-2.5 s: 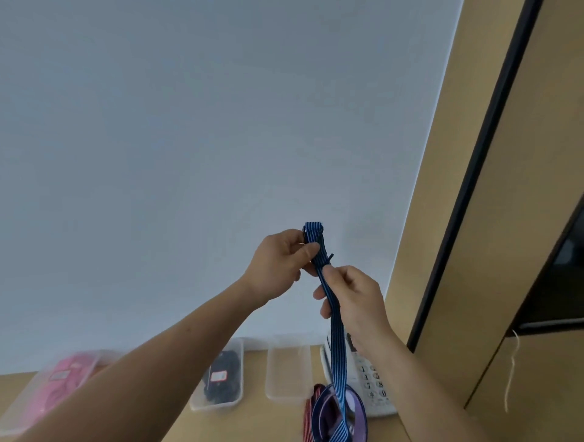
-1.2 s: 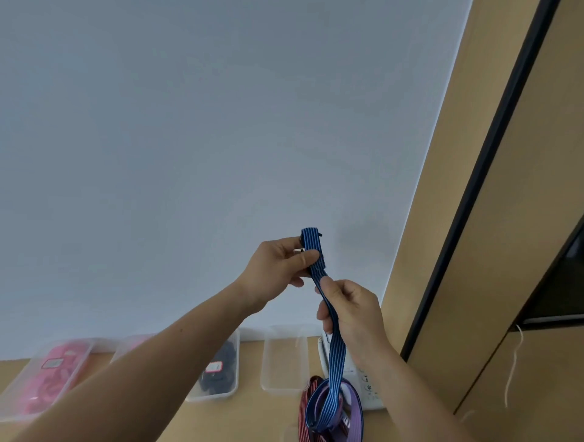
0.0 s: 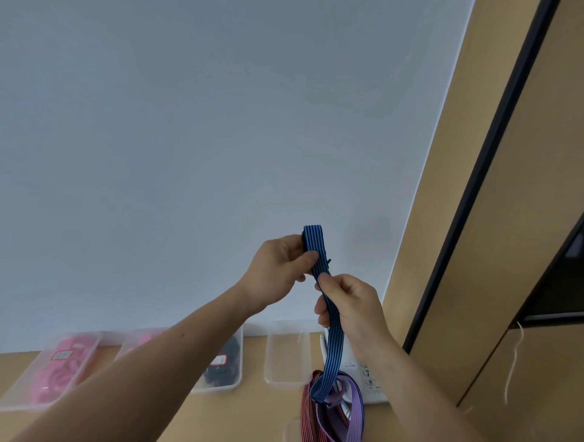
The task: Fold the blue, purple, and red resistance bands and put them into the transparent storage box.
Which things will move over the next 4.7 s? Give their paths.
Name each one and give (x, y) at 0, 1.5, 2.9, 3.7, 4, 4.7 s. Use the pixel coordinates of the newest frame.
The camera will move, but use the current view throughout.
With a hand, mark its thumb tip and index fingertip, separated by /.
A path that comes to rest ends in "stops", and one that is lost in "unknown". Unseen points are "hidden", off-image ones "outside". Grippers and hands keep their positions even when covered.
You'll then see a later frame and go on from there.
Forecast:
blue striped resistance band: (323, 278) (338, 298) (343, 288) (340, 274) (347, 277) (348, 275)
left hand: (311, 253)/(321, 252) (328, 267)/(334, 250) (332, 265)/(337, 252) (337, 254)/(343, 250) (340, 266)/(350, 234) (340, 268)/(346, 272)
right hand: (321, 274)/(318, 294) (345, 257)/(317, 288) (355, 253)/(322, 284) (346, 270)/(329, 292) (350, 267)/(333, 289) (350, 278)/(339, 295)

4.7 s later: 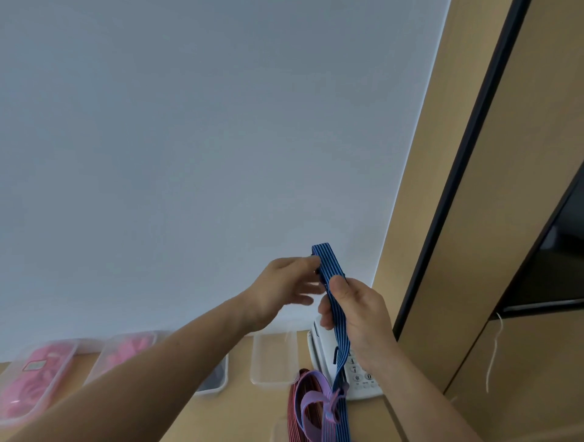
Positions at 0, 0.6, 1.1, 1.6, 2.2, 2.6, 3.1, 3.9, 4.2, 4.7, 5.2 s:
blue striped resistance band: (330, 273) (327, 270) (335, 302) (334, 284) (340, 288) (333, 286) (325, 274) (333, 293) (330, 290) (330, 268) (313, 269)
purple resistance band: (317, 404) (317, 404) (317, 404) (317, 404) (317, 404) (317, 404) (317, 404) (317, 404) (317, 404) (317, 404) (349, 403)
left hand: (323, 266)/(329, 271) (323, 252)/(318, 226) (317, 290)/(332, 268) (332, 276)/(336, 283) (329, 282)/(337, 250) (317, 276)/(316, 263) (320, 272)/(319, 245) (313, 280)/(309, 258) (335, 279)/(338, 292) (333, 258)/(332, 257) (312, 252)/(315, 259)
right hand: (331, 277)/(322, 293) (330, 294)/(321, 307) (342, 279)/(316, 308) (328, 294)/(321, 307) (360, 272)/(322, 307) (340, 286)/(321, 303) (338, 294)/(319, 310) (339, 290)/(319, 294) (331, 294)/(320, 293) (334, 305)/(327, 296) (341, 331)/(331, 309)

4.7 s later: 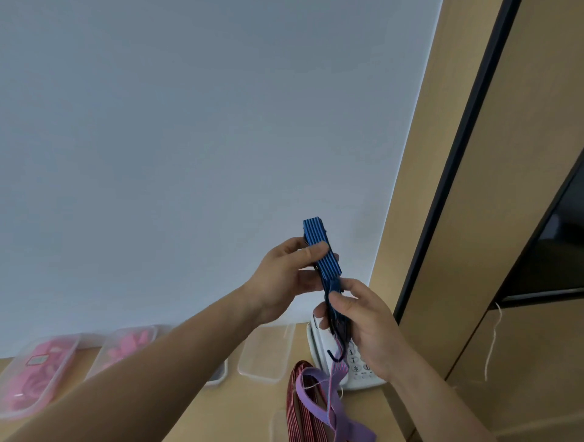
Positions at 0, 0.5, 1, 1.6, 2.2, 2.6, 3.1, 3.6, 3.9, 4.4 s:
blue striped resistance band: (325, 260) (309, 260) (318, 278) (317, 294) (311, 277) (304, 269) (304, 274) (309, 278) (301, 286) (249, 300)
purple resistance band: (328, 396) (342, 392) (341, 401) (339, 410) (312, 418) stops
left hand: (328, 249)/(327, 249) (306, 244)/(310, 251) (321, 263)/(325, 268) (320, 287)/(322, 282) (313, 267)/(312, 264) (303, 256)/(304, 261) (307, 265)/(299, 259) (299, 288)/(310, 255) (269, 299)/(303, 272) (250, 298)/(235, 299)
right hand: (329, 296)/(323, 288) (337, 322)/(327, 301) (329, 321)/(315, 316) (324, 364)/(323, 373) (316, 309)/(306, 314) (307, 292)/(314, 324) (310, 302)/(303, 313) (319, 276)/(290, 300) (307, 278)/(291, 293) (255, 306)/(252, 299)

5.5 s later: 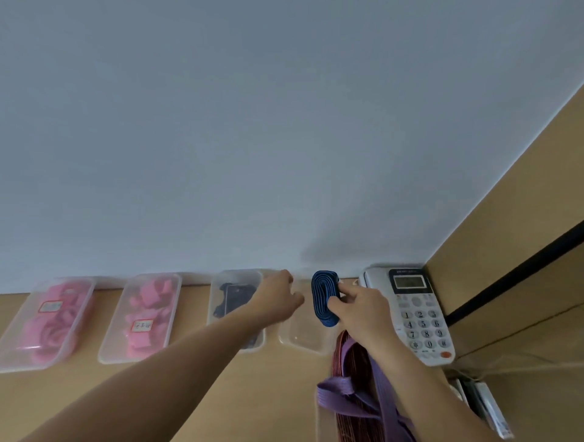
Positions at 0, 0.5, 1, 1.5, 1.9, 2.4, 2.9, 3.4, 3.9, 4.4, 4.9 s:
blue striped resistance band: (325, 297) (313, 300) (302, 297) (304, 297) (306, 303) stops
purple resistance band: (358, 399) (358, 399) (358, 399) (358, 399) (358, 399) (359, 392) (380, 408) (393, 376) (418, 358) (453, 320) (486, 272)
left hand: (297, 290)/(290, 283) (288, 311)/(293, 320) (293, 303)/(295, 309) (290, 302)/(290, 299) (297, 288)/(297, 284) (341, 364)/(338, 363) (383, 412)/(373, 406) (418, 305)/(439, 322) (465, 312)/(501, 292) (496, 213)/(505, 245) (522, 213)/(530, 230)
right hand: (330, 299)/(327, 296) (317, 300)/(318, 302) (302, 302)/(301, 294) (303, 304)/(305, 281) (335, 301)/(333, 295) (369, 414)/(392, 413) (388, 362)/(403, 374) (449, 319)/(419, 327) (480, 302)/(472, 320) (528, 302)/(483, 258) (537, 251)/(489, 284)

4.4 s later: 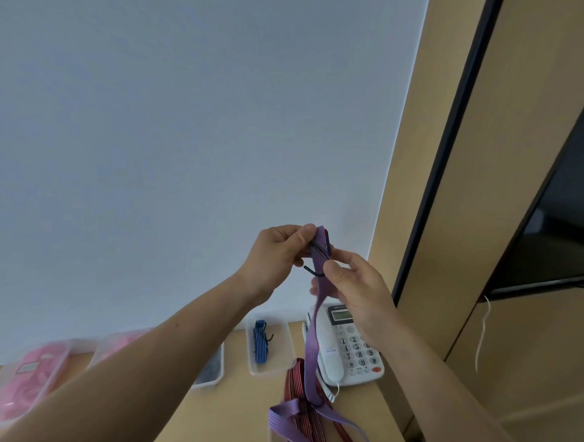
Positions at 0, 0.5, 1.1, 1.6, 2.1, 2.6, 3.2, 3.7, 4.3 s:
purple resistance band: (318, 296) (329, 264) (336, 277) (334, 270) (326, 255) (332, 282) (327, 268) (320, 265) (335, 275)
left hand: (310, 227)/(322, 244) (319, 226)/(329, 235) (322, 242)/(331, 238) (298, 249)/(323, 227) (320, 228)/(332, 238) (319, 258)/(331, 244) (320, 249)/(331, 265) (309, 243)/(314, 237) (307, 261)/(324, 236)
right hand: (321, 262)/(321, 255) (329, 242)/(317, 263) (342, 232)/(315, 270) (327, 248)/(318, 265) (326, 252)/(317, 277) (336, 242)/(312, 276) (329, 255)/(320, 279) (327, 261)/(315, 289) (333, 252)/(318, 275)

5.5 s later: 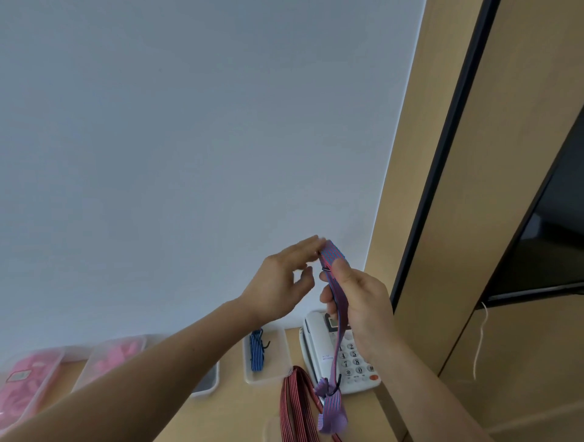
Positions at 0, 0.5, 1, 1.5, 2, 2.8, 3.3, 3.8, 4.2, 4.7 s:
purple resistance band: (335, 283) (327, 263) (339, 298) (333, 267) (328, 273) (332, 276) (318, 268) (300, 264) (295, 259) (329, 263)
left hand: (303, 266)/(320, 234) (320, 254)/(321, 238) (312, 272)/(333, 254) (327, 253)/(334, 260) (320, 241)/(327, 246) (322, 241)/(329, 245) (306, 233)/(314, 238) (288, 237)/(292, 237) (281, 233)/(283, 235) (323, 240)/(328, 246)
right hand: (337, 258)/(319, 280) (327, 270)/(319, 294) (341, 258)/(319, 291) (322, 281)/(319, 295) (315, 332)/(321, 316) (315, 314)/(319, 322) (341, 356)/(321, 323) (336, 334)/(328, 308) (359, 322)/(358, 307) (340, 277)/(336, 282)

